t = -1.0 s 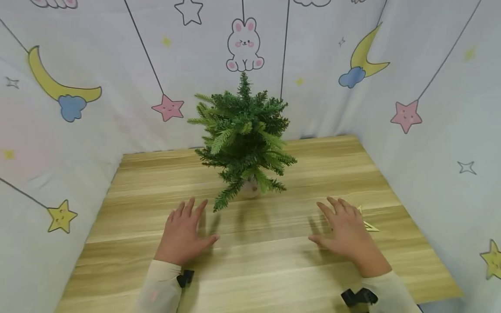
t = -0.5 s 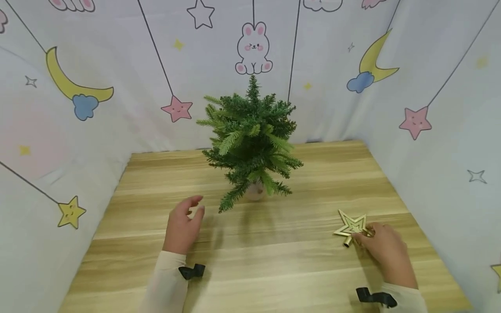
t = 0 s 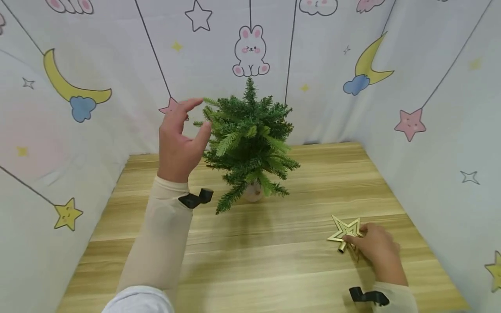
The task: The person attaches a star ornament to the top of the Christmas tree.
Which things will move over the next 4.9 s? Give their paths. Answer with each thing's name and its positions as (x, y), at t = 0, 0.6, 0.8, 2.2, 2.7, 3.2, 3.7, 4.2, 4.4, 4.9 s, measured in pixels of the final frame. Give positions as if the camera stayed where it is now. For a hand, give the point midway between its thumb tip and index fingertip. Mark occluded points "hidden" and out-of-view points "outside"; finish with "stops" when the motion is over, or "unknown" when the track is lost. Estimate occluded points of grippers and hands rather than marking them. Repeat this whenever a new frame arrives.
gold star tree topper: (346, 232) (346, 233) (346, 235) (361, 206) (373, 165) (357, 107) (304, 67) (263, 43) (256, 43) (256, 55)
left hand: (205, 113) (248, 97) (248, 101) (246, 115) (248, 115) (246, 116) (249, 116) (252, 113) stops
right hand: (345, 230) (344, 232) (344, 232) (362, 209) (378, 168) (363, 110) (316, 68) (273, 42) (267, 42) (264, 51)

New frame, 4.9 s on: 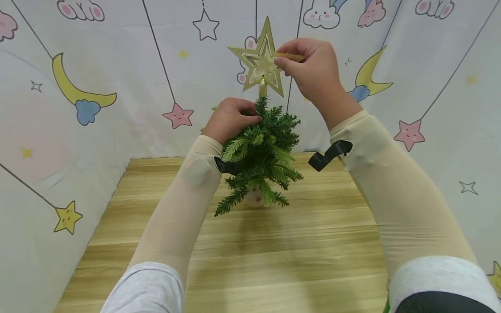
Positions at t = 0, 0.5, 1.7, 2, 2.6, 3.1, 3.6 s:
right hand: (270, 59) (269, 69) (273, 68) (268, 76) (267, 80) stops

